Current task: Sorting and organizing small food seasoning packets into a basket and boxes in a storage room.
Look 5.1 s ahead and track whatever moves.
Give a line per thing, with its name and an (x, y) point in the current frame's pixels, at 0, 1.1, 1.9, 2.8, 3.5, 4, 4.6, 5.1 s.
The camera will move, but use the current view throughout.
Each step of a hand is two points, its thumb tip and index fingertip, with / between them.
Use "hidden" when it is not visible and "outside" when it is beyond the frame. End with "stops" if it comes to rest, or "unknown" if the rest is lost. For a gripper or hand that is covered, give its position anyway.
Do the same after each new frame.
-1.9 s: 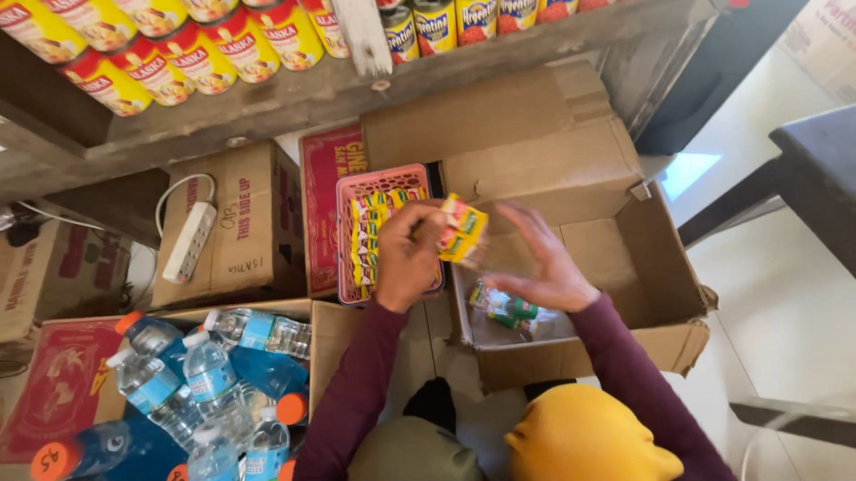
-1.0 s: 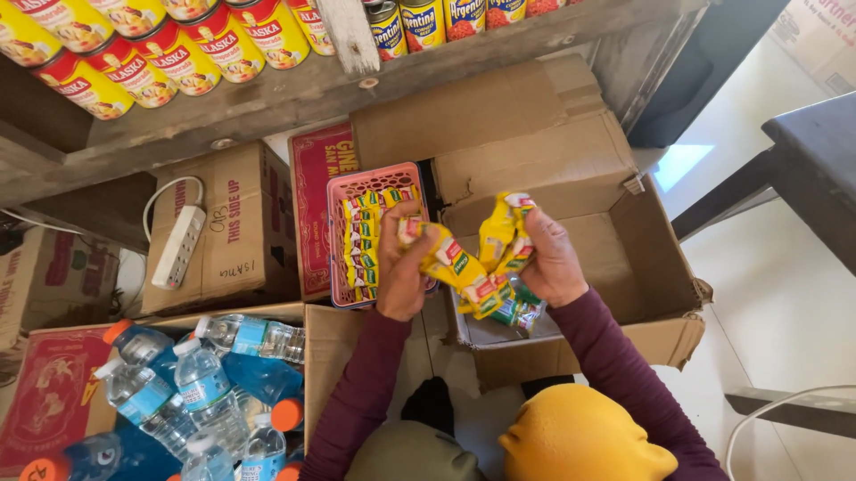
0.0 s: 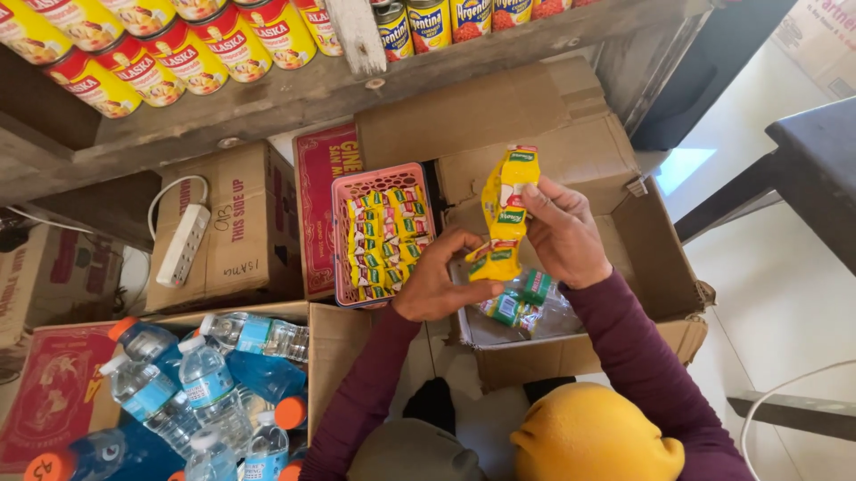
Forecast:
strip of yellow seasoning packets: (507, 218) (495, 226) (498, 221) (501, 224) (495, 251) (477, 245) (487, 246) (481, 242)
left hand: (496, 290)/(486, 254) (481, 280)/(475, 234) (452, 242)/(443, 243) (466, 254)/(453, 255) (491, 305)/(491, 255) (484, 272)/(467, 242) (475, 269)/(474, 231) (465, 252)/(466, 237)
right hand: (531, 190)/(513, 177) (491, 275)/(522, 181) (484, 269)/(527, 194) (496, 245)/(525, 190) (504, 236)/(503, 201) (497, 248)/(496, 250) (492, 256)/(496, 237) (483, 256)/(492, 242)

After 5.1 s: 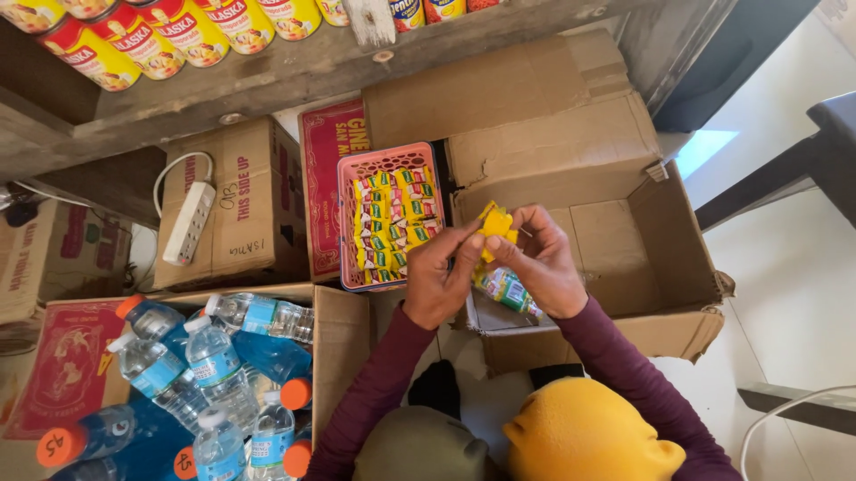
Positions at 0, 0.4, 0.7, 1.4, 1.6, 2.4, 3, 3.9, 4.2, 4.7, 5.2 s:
strip of yellow seasoning packets: (495, 228) (492, 229) (487, 242) (480, 225) (481, 227) (486, 221) (499, 242) (489, 260) (490, 259) (495, 261) (496, 274)
left hand: (478, 239)/(480, 223) (465, 234)/(471, 221) (474, 236)/(475, 219) (466, 235)/(462, 211) (477, 241)/(472, 219) (474, 243)/(465, 213) (456, 239)/(456, 219) (467, 254)/(458, 239) (474, 252)/(471, 244) (482, 266)/(478, 260) (463, 246)/(474, 229)
right hand: (496, 243)/(506, 229) (493, 245)/(507, 210) (486, 263)/(490, 223) (485, 272)/(499, 240) (480, 260)/(490, 233) (487, 253)/(492, 223) (491, 259)/(494, 243) (477, 270)/(488, 253) (485, 269)/(498, 251) (478, 269)/(478, 225) (493, 260)/(479, 249)

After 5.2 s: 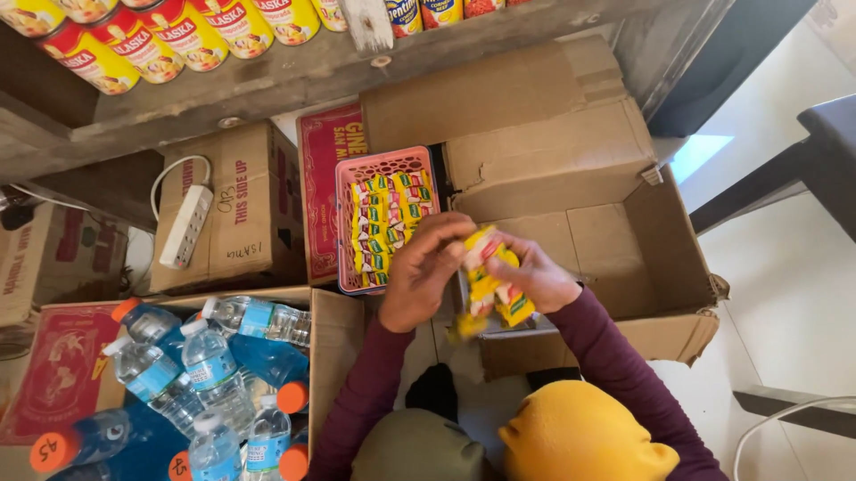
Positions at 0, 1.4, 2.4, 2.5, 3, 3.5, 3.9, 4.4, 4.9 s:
strip of yellow seasoning packets: (492, 277) (539, 257) (522, 246) (503, 209) (437, 99) (439, 137) (446, 133) (451, 145) (449, 160)
left hand: (460, 249)/(470, 232) (512, 248)/(505, 219) (463, 204)/(462, 188) (470, 183)/(474, 130) (433, 91)/outside (442, 138)/(431, 40) (433, 110)/(413, 51) (435, 124)/(438, 71) (431, 137)/(433, 96)
right hand: (489, 263)/(476, 252) (556, 238)/(502, 211) (521, 238)/(474, 188) (487, 214)/(472, 115) (461, 104)/outside (451, 81)/(436, 50) (463, 91)/(448, 70) (461, 130)/(459, 102) (445, 167)/(447, 116)

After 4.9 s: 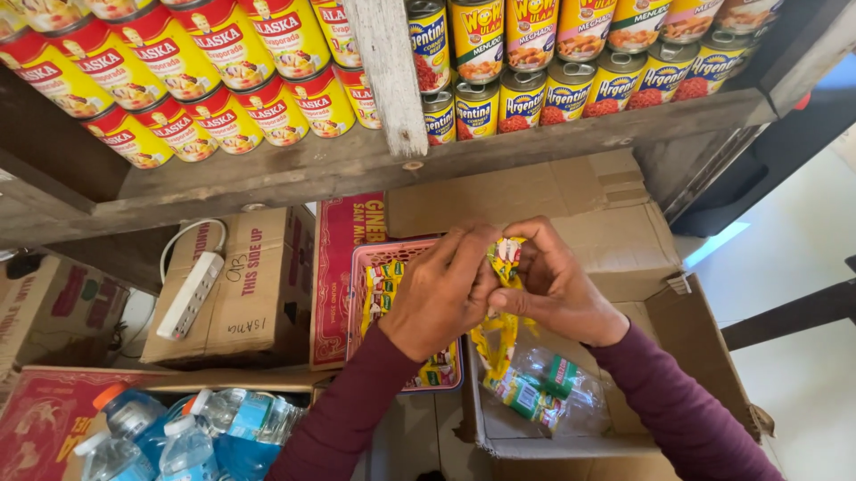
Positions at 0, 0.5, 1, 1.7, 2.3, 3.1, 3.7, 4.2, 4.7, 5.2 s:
strip of yellow seasoning packets: (502, 294) (502, 286) (505, 313) (503, 324) (506, 306) (501, 303) (493, 285) (496, 296) (486, 305) (510, 306)
left hand: (483, 265)/(492, 228) (482, 284)/(495, 242) (491, 295)/(498, 254) (476, 292)/(474, 294) (481, 301)/(480, 294) (462, 276)/(459, 283) (484, 286)/(471, 283) (457, 275)/(454, 274) (488, 286)/(468, 252) (480, 286)/(478, 261)
right hand: (496, 300)/(500, 240) (490, 290)/(492, 245) (501, 303)/(496, 278) (501, 323)/(488, 290) (495, 330)/(492, 278) (497, 311)/(478, 256) (494, 299)/(482, 258) (495, 325)/(484, 302) (491, 322)/(474, 306) (502, 303)/(486, 292)

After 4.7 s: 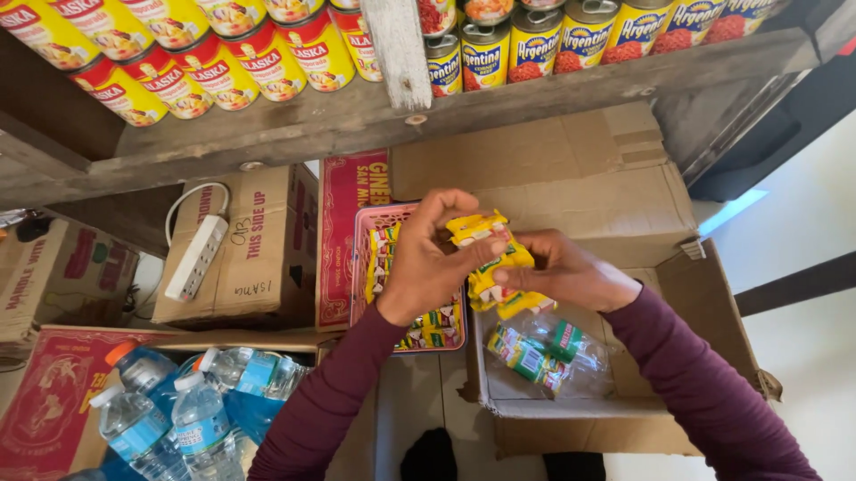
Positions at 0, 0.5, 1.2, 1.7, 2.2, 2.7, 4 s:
strip of yellow seasoning packets: (495, 263) (520, 263) (523, 277) (521, 292) (519, 301) (520, 289) (522, 271)
left hand: (498, 241)/(478, 207) (490, 242)/(488, 216) (480, 248)/(483, 225) (475, 252)/(472, 235) (470, 251)/(460, 249) (478, 255)/(470, 249) (507, 258)/(504, 242)
right hand: (499, 280)/(483, 266) (511, 261)/(496, 250) (520, 250)/(496, 250) (504, 254)/(492, 267) (494, 269)/(492, 281) (511, 261)/(490, 231) (514, 275)/(522, 215)

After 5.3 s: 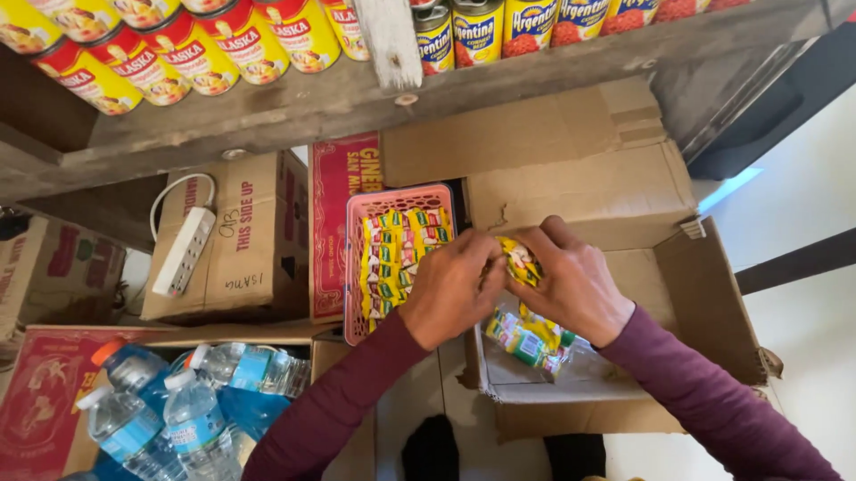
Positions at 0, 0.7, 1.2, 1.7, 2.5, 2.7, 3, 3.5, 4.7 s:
strip of yellow seasoning packets: (523, 274) (512, 273) (511, 267) (495, 265) (515, 288) (521, 269) (509, 275) (485, 278) (517, 305)
left hand: (499, 266)/(493, 257) (488, 257)/(481, 248) (516, 291)/(493, 210) (477, 272)/(472, 210) (493, 302)/(513, 235) (486, 292)/(500, 230) (511, 296)/(499, 220) (487, 294)/(486, 250) (519, 296)/(522, 295)
right hand: (508, 279)/(510, 235) (502, 283)/(509, 246) (505, 249)/(506, 225) (506, 261)/(510, 246) (524, 263)/(506, 251) (528, 259)/(514, 231) (518, 285)/(515, 256) (536, 285)/(511, 268) (535, 293)/(531, 290)

